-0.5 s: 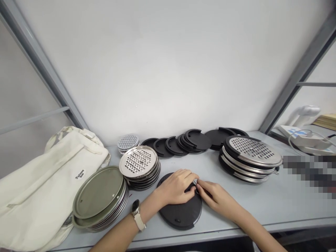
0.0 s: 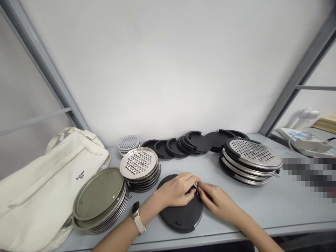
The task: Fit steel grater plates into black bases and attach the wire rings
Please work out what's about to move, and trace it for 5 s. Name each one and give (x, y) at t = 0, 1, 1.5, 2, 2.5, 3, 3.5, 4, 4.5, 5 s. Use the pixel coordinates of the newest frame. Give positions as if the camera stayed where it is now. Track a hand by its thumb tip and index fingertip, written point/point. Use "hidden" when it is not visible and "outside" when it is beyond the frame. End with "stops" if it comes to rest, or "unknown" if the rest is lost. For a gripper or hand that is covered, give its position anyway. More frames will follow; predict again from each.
left hand: (193, 190)/(202, 185) (194, 190)/(202, 185) (191, 185)/(193, 180) (191, 187)/(186, 187) (192, 189)/(187, 188) (192, 189)/(191, 184) stops
right hand: (198, 190)/(199, 197) (198, 190)/(199, 197) (198, 185)/(201, 193) (199, 184)/(201, 191) (194, 181)/(197, 190) (195, 182)/(195, 189) (195, 183)/(196, 190) (195, 183)/(196, 190) (195, 184)/(197, 192) (196, 185)/(199, 192)

